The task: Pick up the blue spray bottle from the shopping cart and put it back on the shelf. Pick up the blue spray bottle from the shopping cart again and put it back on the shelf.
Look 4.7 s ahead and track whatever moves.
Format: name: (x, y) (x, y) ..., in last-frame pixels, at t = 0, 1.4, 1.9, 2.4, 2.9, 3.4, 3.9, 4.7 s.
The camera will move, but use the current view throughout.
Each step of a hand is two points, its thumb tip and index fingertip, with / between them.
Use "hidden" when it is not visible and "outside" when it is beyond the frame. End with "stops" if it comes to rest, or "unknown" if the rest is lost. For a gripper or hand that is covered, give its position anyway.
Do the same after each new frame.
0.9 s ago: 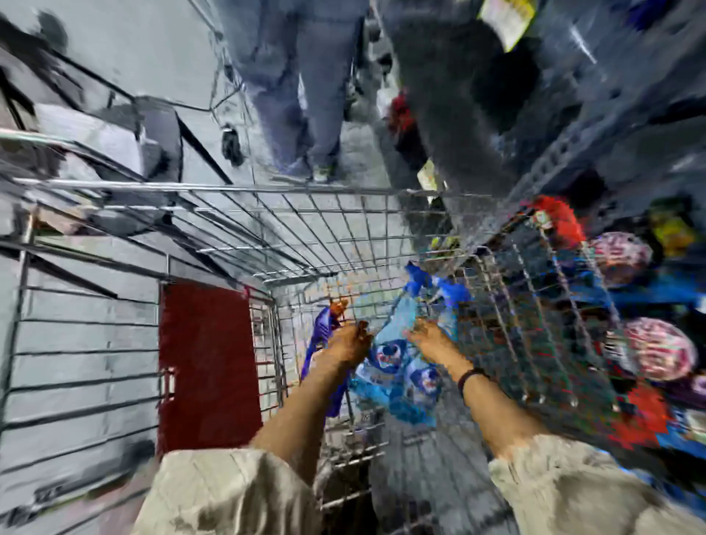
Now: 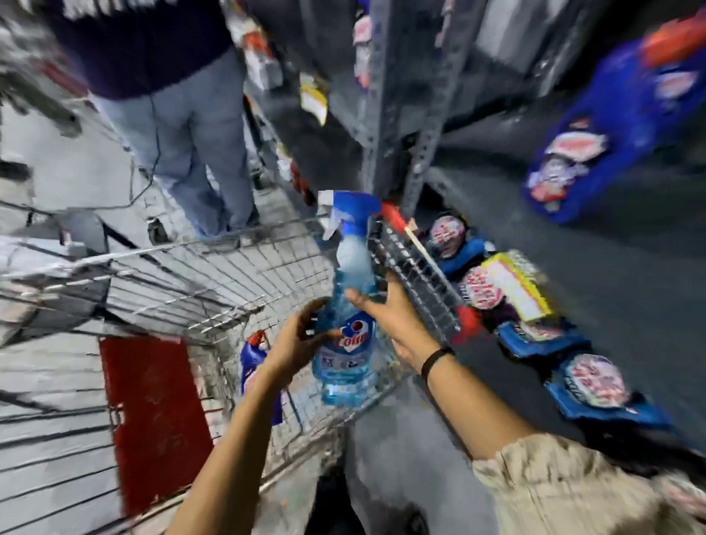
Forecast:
blue Colin spray bottle: (347, 314) outside stops
blue Colin spray bottle: (355, 346) (355, 346) (355, 346) (344, 352) (369, 332) outside outside outside
left hand: (336, 337)/(330, 305) outside (318, 338)/(317, 344) (335, 364)/(338, 373) (358, 326)/(356, 347) outside/(683, 505) unknown
right hand: (346, 292)/(362, 271) outside (358, 311)/(357, 312) (338, 343)/(338, 354) (368, 301)/(370, 317) outside unknown

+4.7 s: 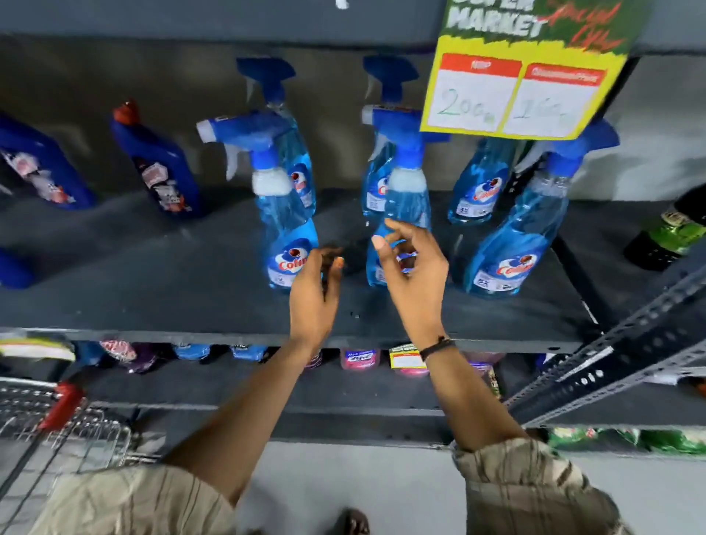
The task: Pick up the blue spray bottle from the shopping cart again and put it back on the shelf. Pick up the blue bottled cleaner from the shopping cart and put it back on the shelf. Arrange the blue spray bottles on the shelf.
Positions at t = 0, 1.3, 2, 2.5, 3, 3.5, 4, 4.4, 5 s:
dark blue Harpic bottle with red cap: hidden outside outside outside (60, 251) (96, 242) (94, 235) stops
left hand: (338, 258)/(340, 252) outside outside outside (79, 273)/(73, 259) (123, 299)/(112, 256) (112, 298)/(99, 280) (178, 318)/(175, 311) (282, 298)/(276, 261)
right hand: (378, 236)/(385, 221) outside outside outside (83, 285)/(121, 243) (135, 298)/(160, 265) (153, 301)/(169, 266) (207, 300)/(216, 297) (288, 291)/(309, 281)

